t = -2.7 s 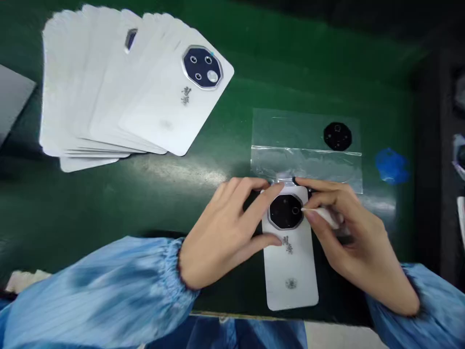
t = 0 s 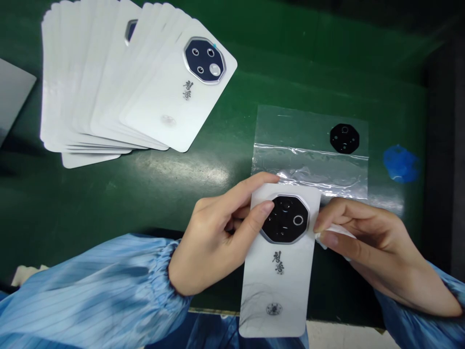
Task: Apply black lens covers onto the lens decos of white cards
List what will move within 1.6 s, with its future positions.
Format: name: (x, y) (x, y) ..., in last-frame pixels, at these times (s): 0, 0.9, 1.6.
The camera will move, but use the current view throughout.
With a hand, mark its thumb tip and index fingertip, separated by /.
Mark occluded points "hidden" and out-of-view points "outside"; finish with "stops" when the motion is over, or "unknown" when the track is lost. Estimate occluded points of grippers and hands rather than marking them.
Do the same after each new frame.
white card with octagonal lens deco: (280, 260) (280, 259) (296, 280)
small folded white wipe: hidden (335, 233) (332, 259)
left hand: (272, 205)/(283, 185) (271, 209)/(280, 187) (267, 207)/(268, 181)

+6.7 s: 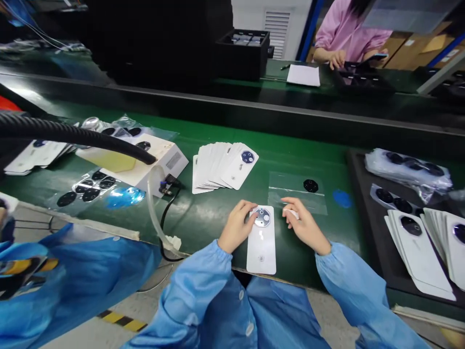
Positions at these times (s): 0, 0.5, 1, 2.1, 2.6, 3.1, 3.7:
white card with octagonal lens deco: (262, 239) (262, 240) (262, 240) (262, 242) (263, 254) (262, 251) (266, 240)
blue protective film: (262, 217) (262, 216) (263, 217) (267, 220) (389, 200) (350, 201) hidden
left hand: (256, 214)/(259, 208) (261, 207)/(261, 208) (260, 207)/(261, 210) (260, 216)/(263, 218) (376, 193)/(378, 192) (346, 186)/(349, 178) (273, 256)/(256, 211)
right hand: (287, 208)/(281, 200) (264, 230)/(266, 208) (263, 231)/(267, 208) (261, 235)/(265, 211) (263, 233)/(265, 224) (261, 236)/(265, 220) (274, 231)/(273, 205)

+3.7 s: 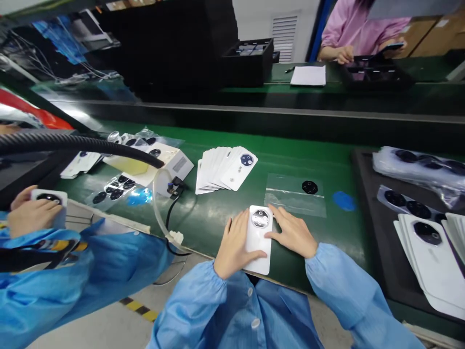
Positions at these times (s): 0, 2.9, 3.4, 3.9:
white card with octagonal lens deco: (259, 239) (108, 299) (263, 242) (261, 236)
small folded white wipe: hidden (294, 218) (305, 221) (276, 227)
left hand: (265, 256)/(250, 211) (93, 297)/(89, 290) (258, 233)/(251, 215) (259, 234)/(259, 208)
right hand: (267, 231)/(268, 206) (286, 221)/(287, 212) (292, 216)/(291, 216) (272, 226)/(268, 224)

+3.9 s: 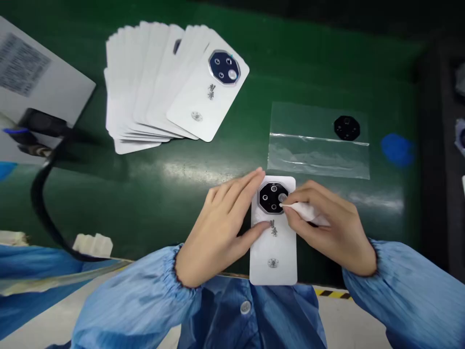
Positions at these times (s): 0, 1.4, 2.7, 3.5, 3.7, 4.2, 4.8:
small folded white wipe: (303, 211) (273, 204) (290, 209) (285, 214) stops
right hand: (291, 208)/(287, 207) (266, 203)/(265, 208) (276, 204)/(273, 208) (277, 210)/(274, 212) (275, 212)/(274, 217) stops

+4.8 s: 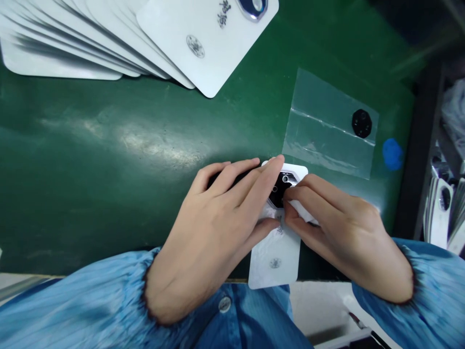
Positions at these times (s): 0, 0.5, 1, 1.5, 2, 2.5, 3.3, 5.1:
small folded white wipe: (302, 211) (322, 213) (368, 170) (368, 167) (368, 166) (404, 158) (415, 161) hidden
black octagonal lens cover: (362, 123) (362, 123) (362, 123) (362, 123) (362, 123) (362, 123) (373, 126) (275, 101)
left hand: (271, 210)/(286, 162) (272, 212)/(283, 161) (272, 214)/(276, 162) (271, 214)/(275, 164) (274, 220)/(277, 161) (392, 117)/(383, 112) (367, 137)/(376, 107) (281, 133)/(290, 78)
right hand: (295, 206)/(290, 212) (306, 203)/(303, 208) (354, 163)/(362, 162) (354, 163)/(363, 159) (355, 162)/(365, 159) (410, 145)/(411, 146) (395, 147)/(405, 146) unknown

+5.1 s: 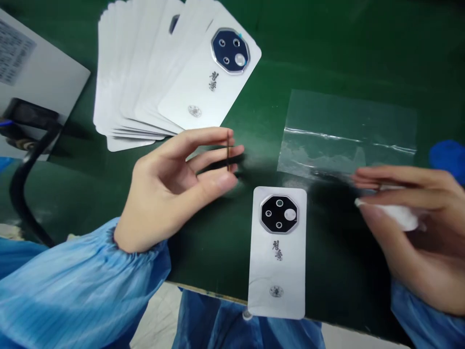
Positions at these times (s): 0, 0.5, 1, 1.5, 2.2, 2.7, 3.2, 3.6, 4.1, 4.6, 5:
small folded white wipe: hidden (342, 224) (339, 223) (338, 225) (338, 225) (338, 225) (337, 226) (339, 226) (336, 230) stops
black octagonal lens cover: (229, 153) (260, 192) (278, 212) (281, 213) (283, 213) (284, 215) (285, 215) (287, 217) (286, 217) (288, 217) (290, 219)
left hand: (236, 177)/(238, 135) (262, 218)/(275, 161) (274, 236)/(296, 193) (276, 234)/(284, 197) (277, 234)/(292, 192) (276, 232)/(294, 198) (273, 231)/(292, 198) (271, 229)/(298, 204) (275, 232)/(298, 202) (283, 234)/(299, 198) (286, 232)/(304, 198)

